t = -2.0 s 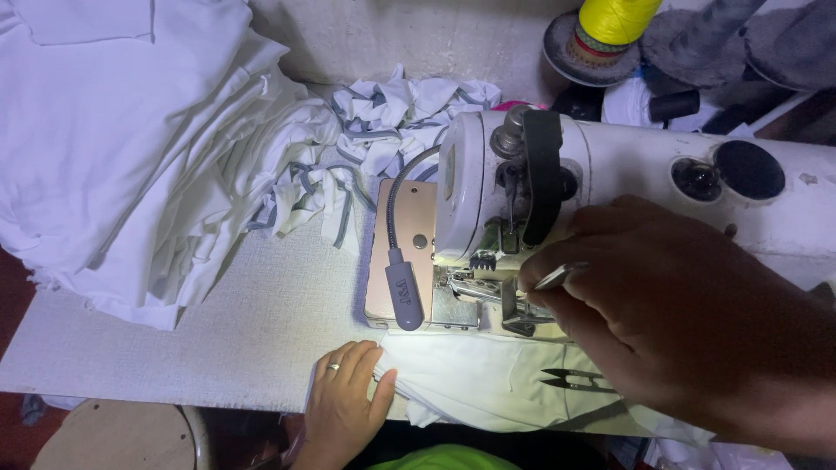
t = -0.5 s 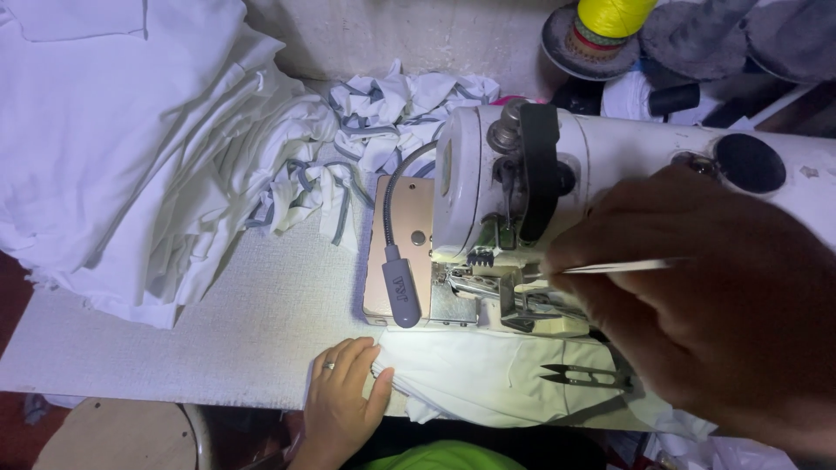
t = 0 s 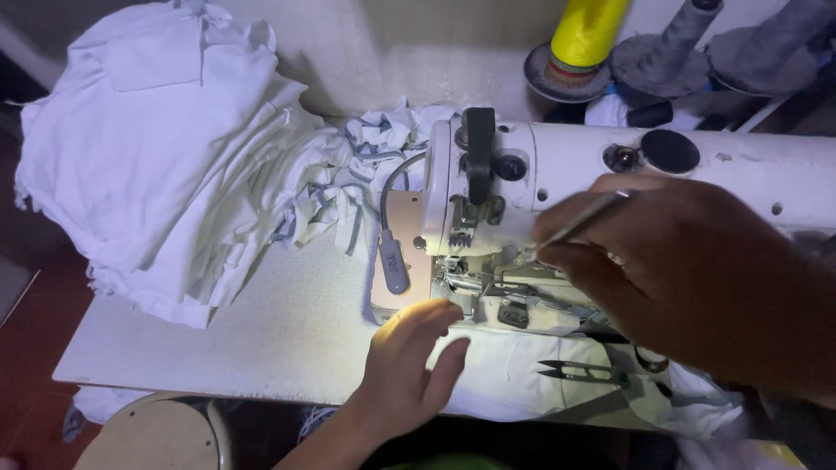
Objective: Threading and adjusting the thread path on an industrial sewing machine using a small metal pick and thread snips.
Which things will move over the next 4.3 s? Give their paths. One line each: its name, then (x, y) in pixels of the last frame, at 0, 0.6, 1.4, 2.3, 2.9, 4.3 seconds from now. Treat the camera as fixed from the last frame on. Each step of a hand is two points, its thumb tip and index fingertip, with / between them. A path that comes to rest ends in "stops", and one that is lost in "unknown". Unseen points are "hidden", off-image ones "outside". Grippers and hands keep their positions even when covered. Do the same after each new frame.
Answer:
metal tweezers: (572, 227) (524, 209) (611, 221) (773, 249) (743, 272) (575, 225)
left hand: (461, 344)/(459, 315) (397, 348)/(392, 333) (489, 338)/(485, 307) (504, 262)/(501, 268) (437, 351)/(445, 361) (373, 350)/(378, 355)
right hand: (546, 256)/(539, 260) (515, 254)/(509, 249) (565, 233)/(549, 229) (689, 255)/(655, 230) (705, 279)/(676, 312) (552, 228)/(545, 233)

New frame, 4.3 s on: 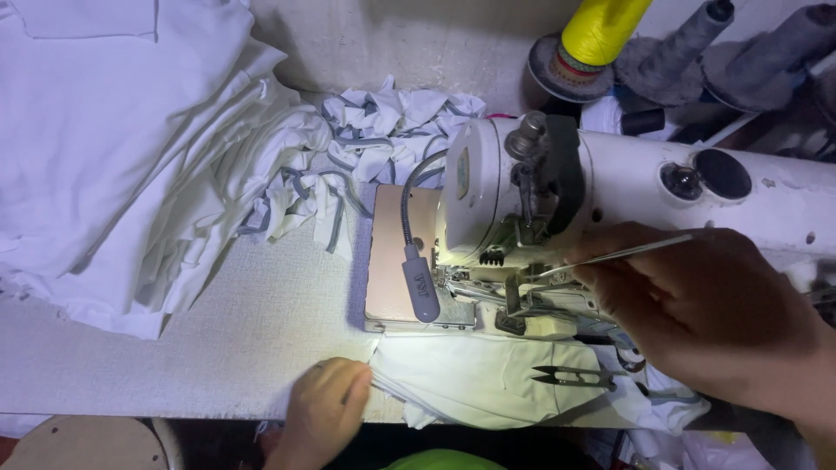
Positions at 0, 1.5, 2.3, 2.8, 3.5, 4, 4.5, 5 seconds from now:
metal tweezers: (611, 256) (643, 324) outside (689, 305) (563, 268) (589, 261) (567, 267) (640, 294)
left hand: (363, 374)/(367, 377) (509, 316)/(521, 306) (532, 301)/(523, 313) (477, 419)/(479, 438) (420, 396)/(425, 399) (437, 394)/(443, 395) (457, 386)/(463, 387) (501, 373)/(507, 353)
right hand: (590, 259)/(572, 259) (620, 324)/(601, 312) (816, 360)/(789, 327) (666, 344)/(661, 356) (567, 295)/(544, 279) (577, 282)/(555, 275) (563, 290)/(533, 274) (603, 300)/(589, 284)

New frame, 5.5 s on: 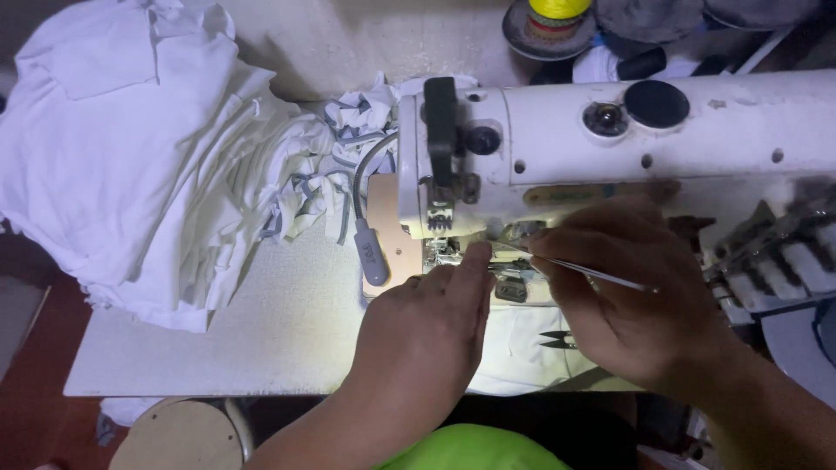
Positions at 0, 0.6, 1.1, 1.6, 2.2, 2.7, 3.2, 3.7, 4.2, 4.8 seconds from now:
metal tweezers: (577, 268) (576, 285) (584, 273) (594, 281) (799, 354) (667, 347) (536, 259) (517, 239) (598, 289) (728, 304)
left hand: (486, 291)/(483, 242) (434, 269)/(452, 264) (437, 255)/(452, 272) (448, 251)/(465, 260) (470, 239)/(473, 248) (477, 246)/(470, 253) (472, 245)/(455, 258) (467, 247)/(456, 264) (466, 245)/(451, 273) (240, 262)/(261, 288)
right hand: (538, 252)/(536, 248) (551, 269)/(552, 263) (554, 268)/(549, 253) (547, 271)/(566, 250) (807, 383)/(796, 343) (636, 356)/(604, 349) (515, 272)/(503, 247) (494, 250)/(480, 266) (553, 304)/(551, 276) (646, 301)/(659, 261)

